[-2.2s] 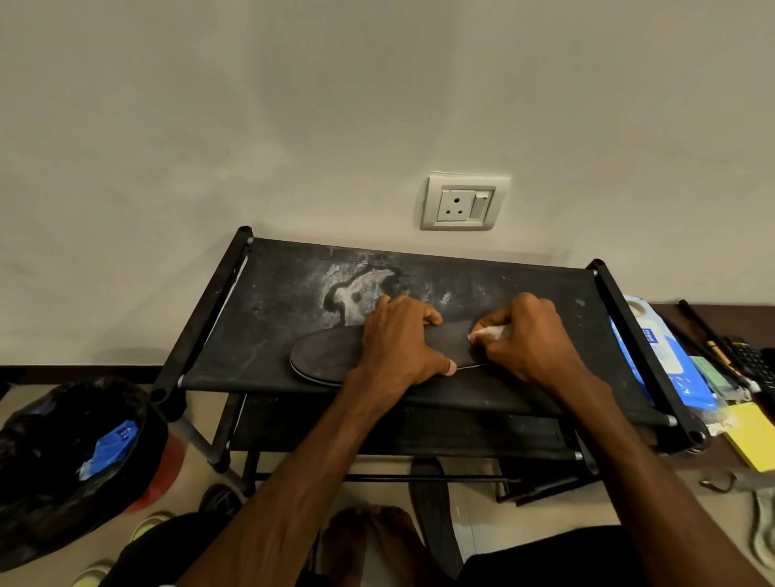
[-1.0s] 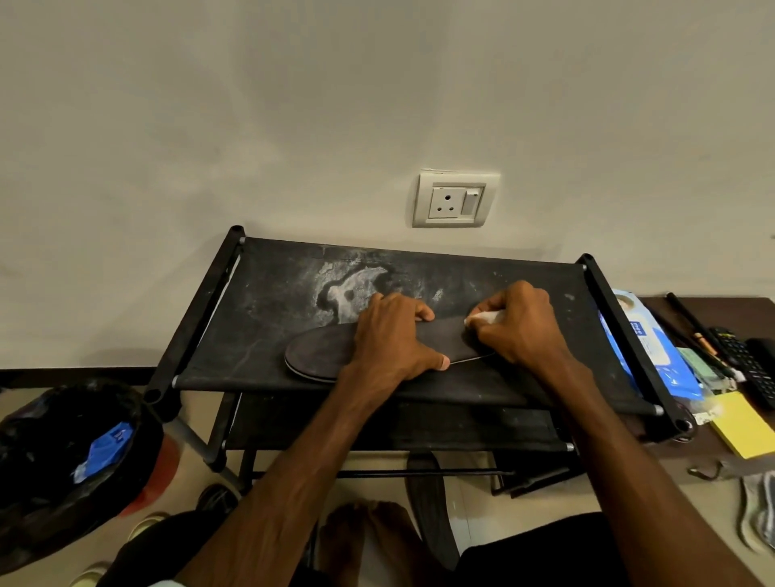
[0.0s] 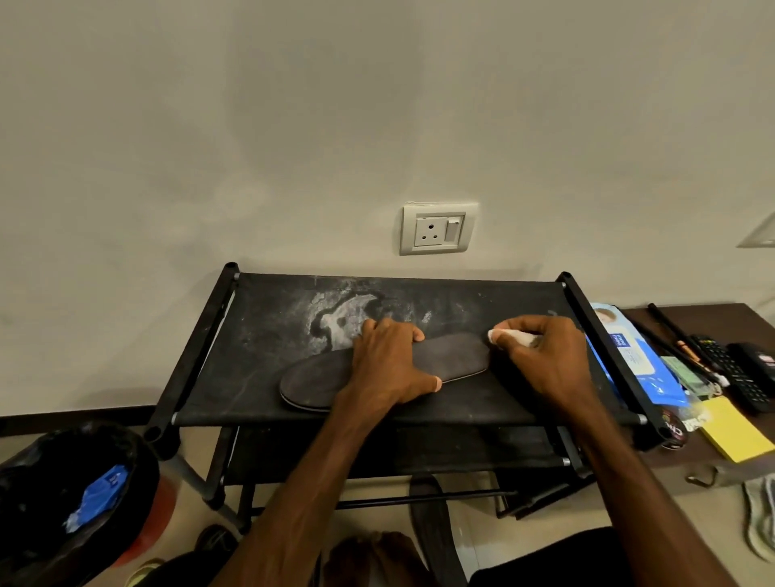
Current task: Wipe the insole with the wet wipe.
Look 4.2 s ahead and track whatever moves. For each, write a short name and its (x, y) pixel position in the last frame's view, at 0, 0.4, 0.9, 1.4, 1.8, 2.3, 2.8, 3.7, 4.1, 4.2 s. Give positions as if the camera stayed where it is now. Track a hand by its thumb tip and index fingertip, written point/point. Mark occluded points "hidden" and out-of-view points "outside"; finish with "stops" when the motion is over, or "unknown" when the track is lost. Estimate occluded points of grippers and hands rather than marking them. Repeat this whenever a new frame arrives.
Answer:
white wet wipe: (511, 336) (516, 348) (486, 329) (498, 355) (490, 343) (479, 330) (498, 354) (506, 355) (505, 345) (500, 349)
left hand: (441, 381)/(421, 334) (482, 368)/(456, 321) (479, 374)/(456, 330) (477, 373)/(455, 332) (479, 374)/(455, 331) (478, 375)/(455, 330) (476, 375)/(454, 328) (474, 375)/(453, 324) (419, 387)/(402, 334) (420, 388)/(401, 337)
right hand: (496, 331)/(496, 335) (497, 344)/(498, 344) (478, 336)/(474, 329) (491, 357)/(484, 355) (485, 349)/(477, 344) (476, 336)/(468, 333) (496, 366)/(483, 366) (496, 363)/(487, 362) (490, 343)/(490, 339) (489, 350)/(486, 347)

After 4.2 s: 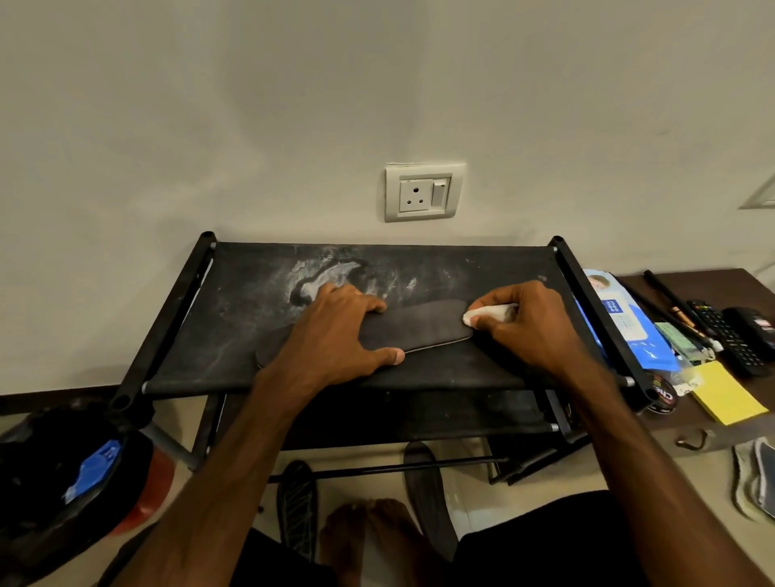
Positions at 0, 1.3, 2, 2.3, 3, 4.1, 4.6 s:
dark grey insole: (369, 333) (373, 336) (374, 335) (376, 335) (403, 328) (424, 331) (425, 329)
white wet wipe: (487, 315) (421, 316) (465, 291) (486, 310) (498, 310) (449, 312) (453, 301)
left hand: (404, 354)/(385, 305) (408, 354)/(386, 307) (409, 352)/(388, 307) (409, 353)/(390, 306) (436, 349)/(416, 301) (454, 348)/(436, 307) (459, 345)/(431, 306)
right hand: (476, 316)/(473, 313) (411, 323)/(406, 318) (453, 296)/(451, 290) (473, 315)/(473, 311) (492, 313)/(486, 313) (439, 322)/(434, 321) (442, 313)/(441, 308)

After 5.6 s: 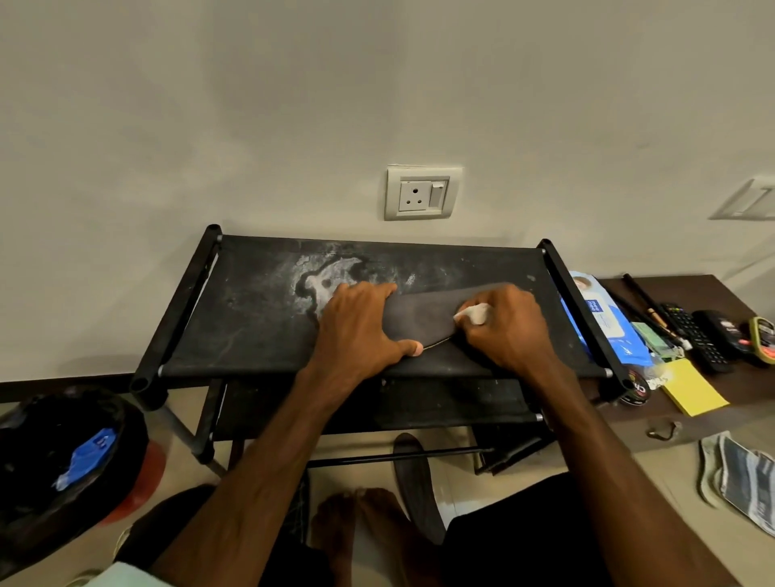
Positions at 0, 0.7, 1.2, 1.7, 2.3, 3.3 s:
dark grey insole: (419, 317) (430, 313) (431, 313) (429, 313) (434, 310) (438, 300)
white wet wipe: (473, 313) (424, 319) (436, 304) (427, 288) (380, 320) (458, 287)
left hand: (424, 347)/(392, 283) (422, 347)/(389, 288) (422, 346)/(388, 289) (413, 352)/(383, 282) (391, 348)/(365, 261) (396, 341)/(388, 258)
right hand: (462, 322)/(460, 321) (412, 327)/(410, 323) (423, 312)/(418, 306) (413, 295)/(412, 289) (375, 328)/(374, 332) (435, 299)/(433, 292)

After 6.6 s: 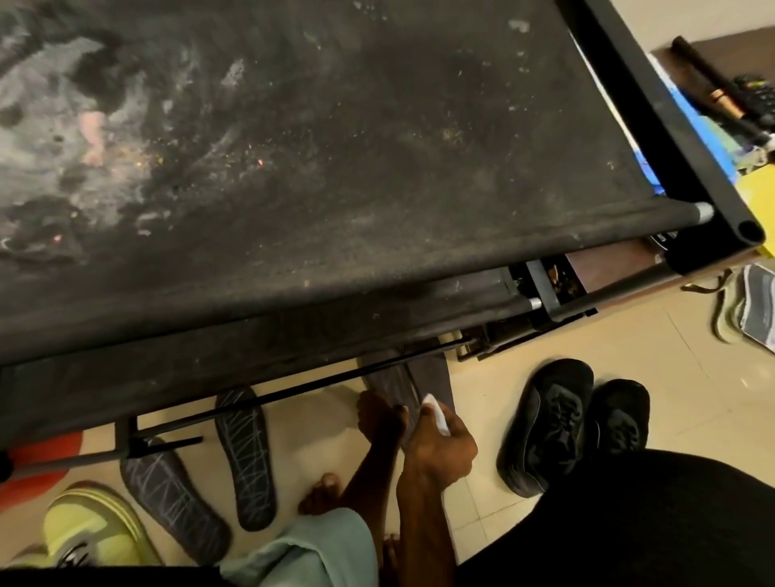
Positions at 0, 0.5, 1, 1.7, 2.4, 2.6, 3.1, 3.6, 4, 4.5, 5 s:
dark grey insole with chalky streaks: hidden hidden (280, 528) hidden outside (283, 108) (339, 140) (352, 143) (341, 140) stops
white wet wipe: hidden hidden (346, 468) hidden outside outside (170, 114) (152, 167) (118, 110) (128, 122) (127, 126)

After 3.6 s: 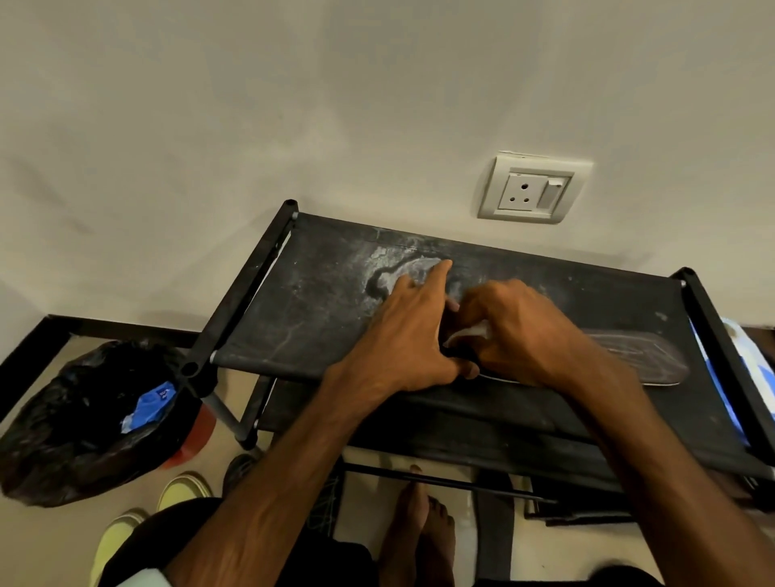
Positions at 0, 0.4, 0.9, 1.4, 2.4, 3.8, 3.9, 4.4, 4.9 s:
white wet wipe: (467, 333) (464, 306) (465, 311) (466, 314) (485, 326) (492, 305) (498, 319) (492, 302) (501, 312)
left hand: (476, 374)/(448, 257) (480, 373)/(449, 258) (479, 373)/(445, 254) (479, 372)/(445, 254) (477, 368)/(446, 255) (478, 368)/(453, 267) (479, 370)/(452, 267) (478, 371)/(454, 269) (478, 369)/(456, 274)
right hand: (451, 344)/(441, 331) (449, 315)/(434, 297) (446, 315)/(434, 299) (452, 319)/(436, 307) (468, 338)/(457, 324) (480, 312)/(472, 300) (486, 330)/(478, 318) (485, 310)/(483, 293) (490, 324)/(486, 307)

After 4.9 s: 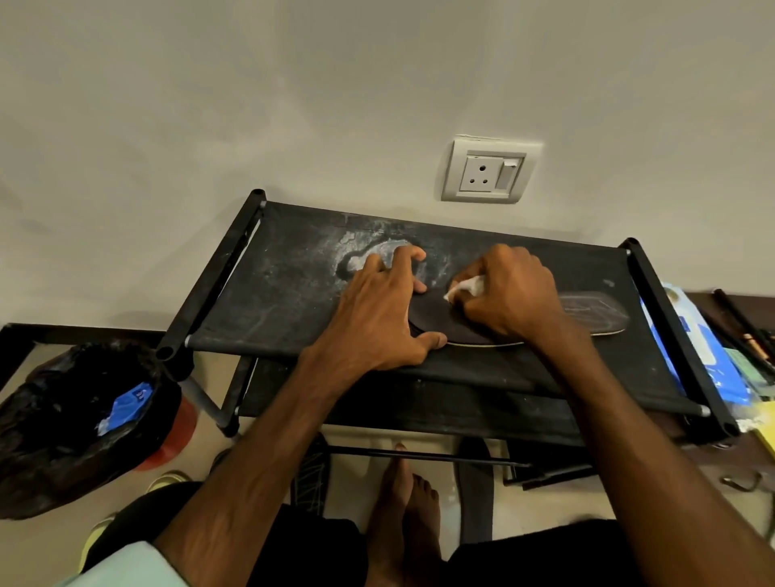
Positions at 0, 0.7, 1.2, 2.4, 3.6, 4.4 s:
dark grey insole with chalky streaks: (515, 313) (508, 314) (496, 309) (476, 308) stops
white wet wipe: (465, 287) (504, 291) (486, 292) (448, 315) (445, 293) (460, 316)
left hand: (445, 340)/(421, 253) (447, 338)/(425, 258) (454, 342)/(434, 265) (437, 340)/(424, 269) (438, 337)/(421, 274) (439, 340)/(425, 276)
right hand: (455, 298)/(452, 283) (487, 295)/(484, 289) (470, 291)/(463, 281) (438, 326)/(426, 316) (432, 303)/(424, 292) (453, 324)/(453, 325)

